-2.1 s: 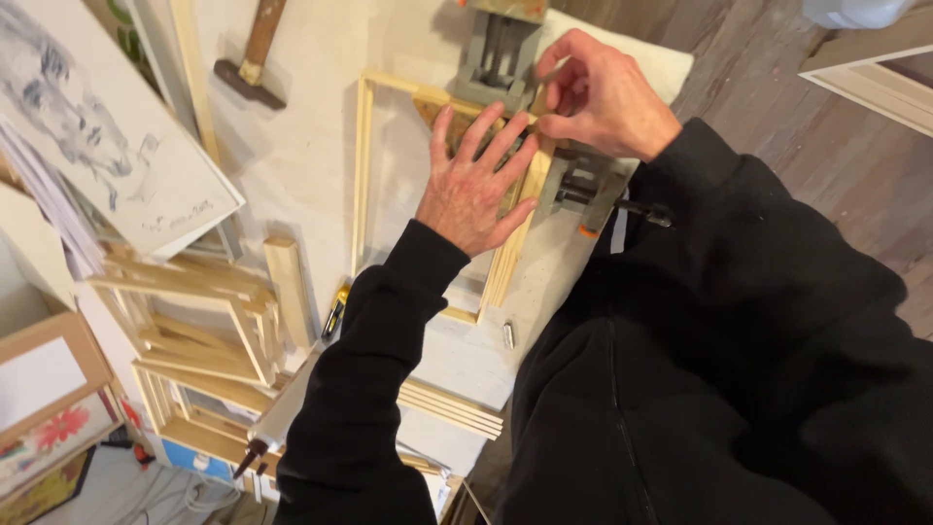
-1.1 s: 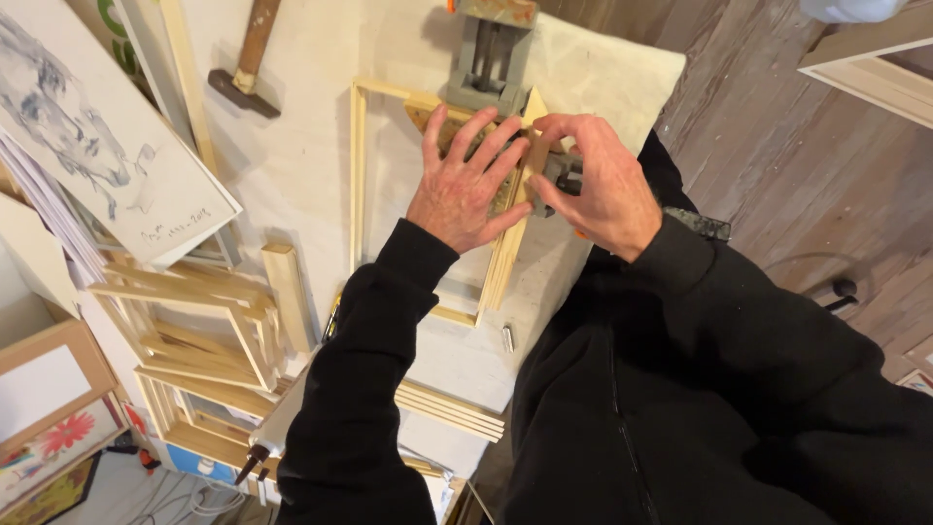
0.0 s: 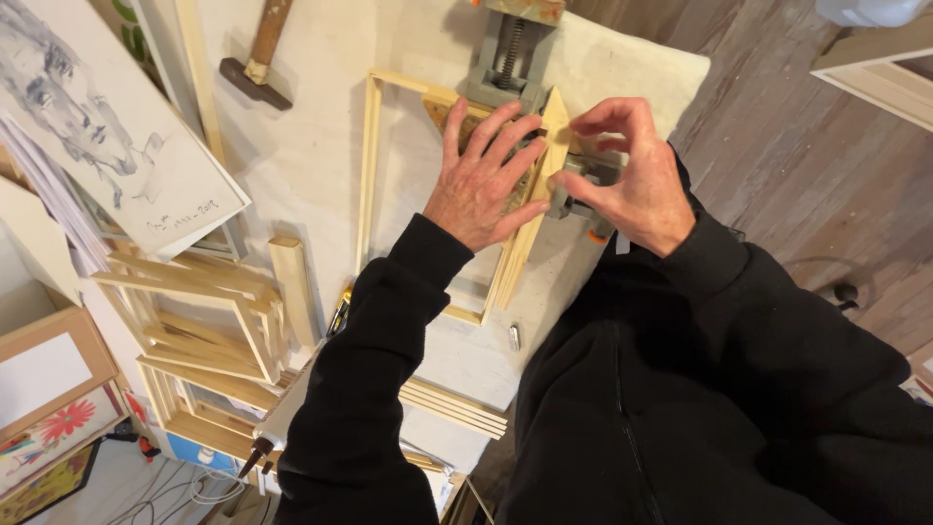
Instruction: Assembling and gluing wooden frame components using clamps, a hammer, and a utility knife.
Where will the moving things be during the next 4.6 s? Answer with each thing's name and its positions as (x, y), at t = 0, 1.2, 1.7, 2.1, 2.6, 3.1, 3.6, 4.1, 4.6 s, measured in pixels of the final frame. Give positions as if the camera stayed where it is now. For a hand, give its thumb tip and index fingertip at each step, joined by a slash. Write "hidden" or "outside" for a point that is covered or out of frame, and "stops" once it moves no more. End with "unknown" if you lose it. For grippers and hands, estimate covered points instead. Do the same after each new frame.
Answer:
grey screw clamp with black handle: (590, 187) (590, 187) (590, 187) (590, 187) (607, 197) (614, 197) stops
right hand: (559, 176)/(594, 119) (549, 190)/(570, 134) (549, 191)/(568, 135) (634, 232)/(650, 174) (660, 250)/(674, 204) (546, 188)/(574, 129) (543, 192)/(571, 128) (546, 182)/(575, 131) (578, 189)/(539, 174)

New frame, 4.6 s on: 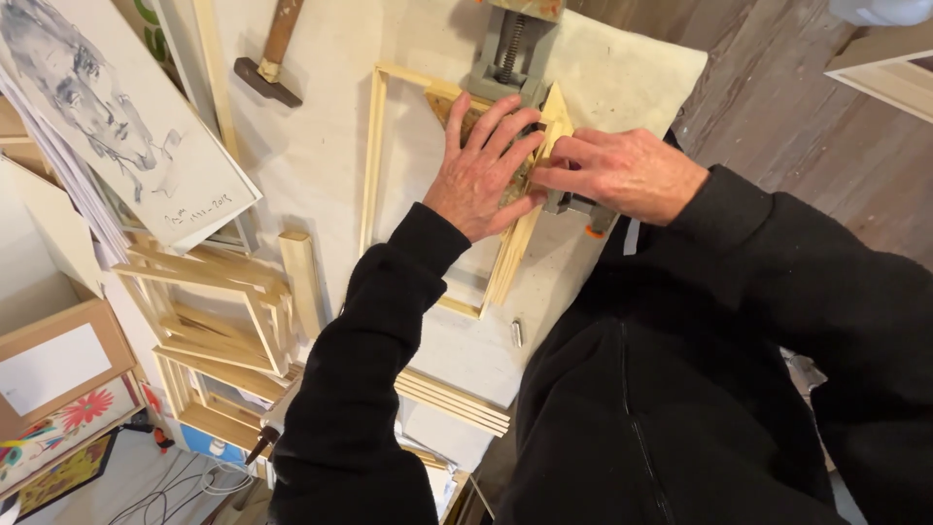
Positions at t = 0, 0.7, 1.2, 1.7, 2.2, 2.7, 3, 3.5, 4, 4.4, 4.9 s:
rectangular wooden frame: (442, 193) (442, 192) (440, 194) (441, 195) (438, 199) (440, 194) (439, 196) (443, 191) (462, 191) stops
grey screw clamp with black handle: (590, 211) (590, 211) (591, 183) (594, 193) (590, 202) (591, 196) (591, 202) (593, 193) stops
paint-stained triangular plate: (469, 124) (469, 123) (466, 121) (467, 126) (464, 128) (462, 125) (462, 130) (451, 118) (497, 145) stops
left hand: (543, 202)/(538, 139) (541, 199)/(535, 136) (540, 200)/(533, 140) (540, 202)/(533, 142) (535, 204)/(529, 144) (537, 201)/(531, 140) (536, 205)/(534, 139) (538, 198)/(534, 126) (556, 216)/(516, 163) (673, 303)/(636, 279) (556, 493)/(517, 412)
right hand: (576, 186)/(538, 171) (581, 191)/(542, 174) (652, 241)/(667, 189) (676, 248)/(681, 214) (686, 216)/(668, 244) (659, 240)/(675, 214) (653, 240)/(698, 229) (658, 235)/(691, 217) (587, 154)/(563, 91) (622, 162)/(581, 89) (718, 509)/(612, 461)

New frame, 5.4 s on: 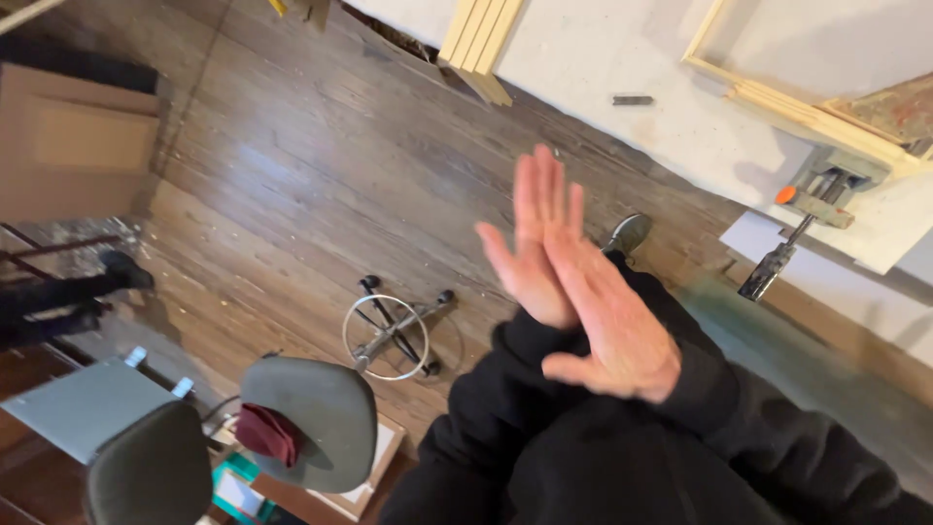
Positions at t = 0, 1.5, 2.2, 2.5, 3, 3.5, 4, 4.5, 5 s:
small metal strip of nails: (631, 101) (650, 102) (672, 203) (672, 211) (687, 238) (644, 120) (666, 90) stops
left hand: (476, 226)/(515, 155) (628, 113)/(641, 87) (658, 209)/(669, 205) (664, 220)/(669, 221) (674, 236)/(679, 243) (659, 128)/(663, 111) (803, 163)/(813, 139) outside (923, 164)/outside
right hand: (543, 369)/(556, 234) (630, 278)/(634, 278) (683, 216)/(678, 190) (684, 229)/(683, 206) (684, 255)/(693, 236) (830, 238)/(819, 241) outside outside unknown

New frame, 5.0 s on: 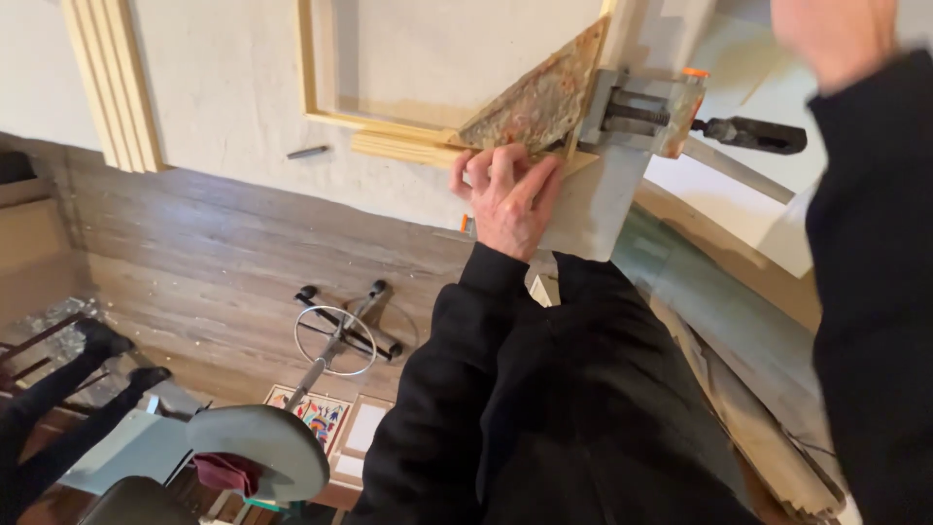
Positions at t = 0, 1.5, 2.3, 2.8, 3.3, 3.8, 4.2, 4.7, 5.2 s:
wooden-handled hammer: hidden (642, 224) (619, 226) (634, 220) (700, 251) (650, 236) (624, 227) (627, 225) (620, 210)
left hand: (558, 170)/(556, 160) (555, 165)/(552, 158) (555, 167)/(551, 160) (554, 166)/(552, 157) (565, 172)/(535, 96) stops

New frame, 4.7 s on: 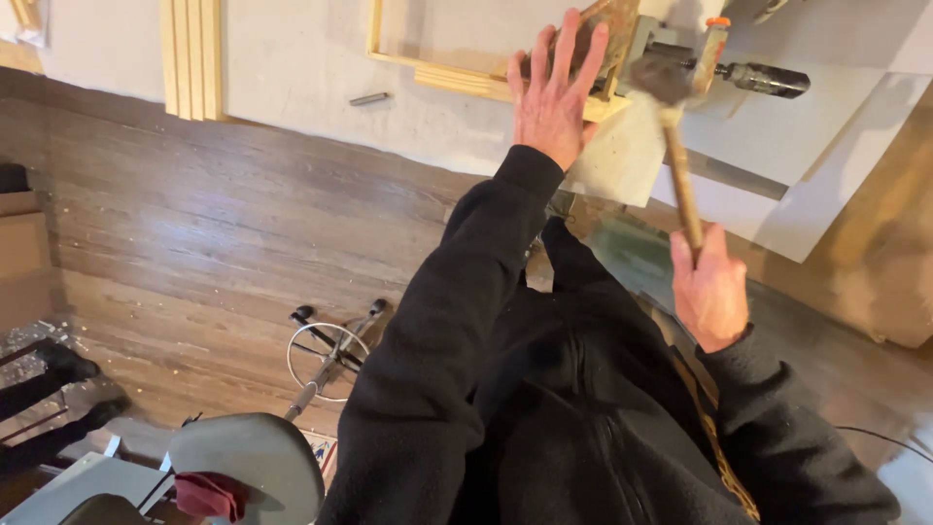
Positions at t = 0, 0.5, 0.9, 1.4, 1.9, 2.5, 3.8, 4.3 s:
wooden-handled hammer: (676, 150) (668, 138) (677, 144) outside hidden hidden hidden hidden
grey screw clamp with black handle: (526, 149) (526, 149) (526, 149) (526, 149) (543, 172) (536, 186) (537, 187) hidden
grey screw clamp with black handle: (703, 61) (703, 61) (703, 61) (703, 61) (684, 78) (676, 74) (677, 82) (667, 82)
left hand: (591, 118)/(599, 21) (592, 114)/(599, 20) (587, 117)/(599, 21) (597, 133)/(609, 86) (555, 221)/(524, 218) (550, 234)/(529, 257) (511, 250)/(533, 259) (569, 126)/(520, 67)
right hand: (680, 232)/(695, 233) (676, 235)/(693, 240) (689, 230)/(705, 235) outside (742, 84)/(738, 113) (726, 99)/(748, 93) (780, 96)/(770, 96) (811, 61)/(827, 37)

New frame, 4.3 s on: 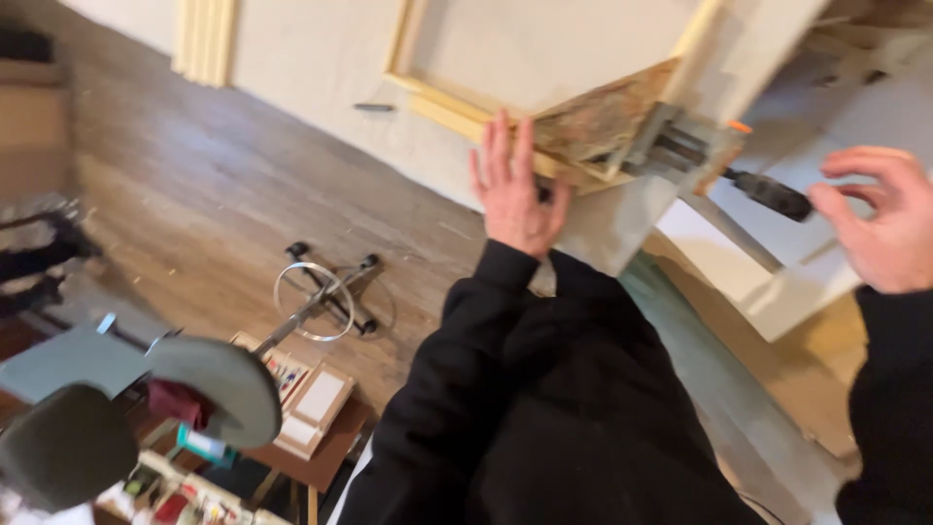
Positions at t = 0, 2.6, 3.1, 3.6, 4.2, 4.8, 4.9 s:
yellow and black utility knife: hidden outside outside outside (535, 219) (577, 246) (581, 245)
rectangular wooden frame: (542, 55) outside outside stops
right hand: (812, 189)/(834, 170) (373, 93)/(371, 69) (362, 116)/(361, 87) (373, 197)/(379, 172) (479, 231)/(496, 220) (576, 198)/(592, 184) (579, 192)/(592, 179)

